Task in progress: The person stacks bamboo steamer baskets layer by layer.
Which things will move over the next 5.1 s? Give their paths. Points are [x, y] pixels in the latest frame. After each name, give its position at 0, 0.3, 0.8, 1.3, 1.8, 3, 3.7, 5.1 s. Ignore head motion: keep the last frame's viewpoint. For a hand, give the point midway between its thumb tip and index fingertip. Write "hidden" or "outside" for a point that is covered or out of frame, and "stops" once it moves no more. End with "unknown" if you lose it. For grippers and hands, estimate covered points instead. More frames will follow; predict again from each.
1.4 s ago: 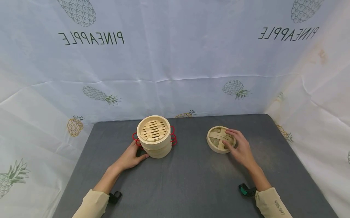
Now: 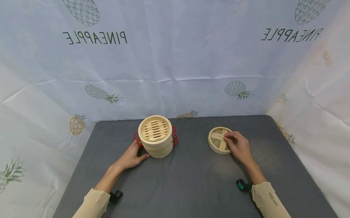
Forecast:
woven bamboo steamer lid: [221, 140] [221, 140] [221, 140] [222, 142] [224, 143] [220, 135] [211, 128] [189, 123]
right hand: [226, 138] [226, 138] [226, 139] [228, 140] [229, 141] [226, 134] [217, 127] [192, 120]

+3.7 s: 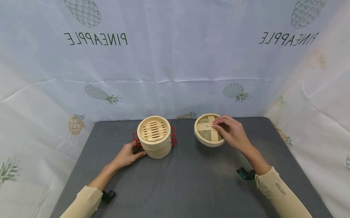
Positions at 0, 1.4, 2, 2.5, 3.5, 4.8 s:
woven bamboo steamer lid: [209, 129] [187, 124] [179, 118] [172, 120] [156, 126] [151, 127]
right hand: [215, 127] [191, 121] [183, 115] [175, 118] [157, 123] [152, 124]

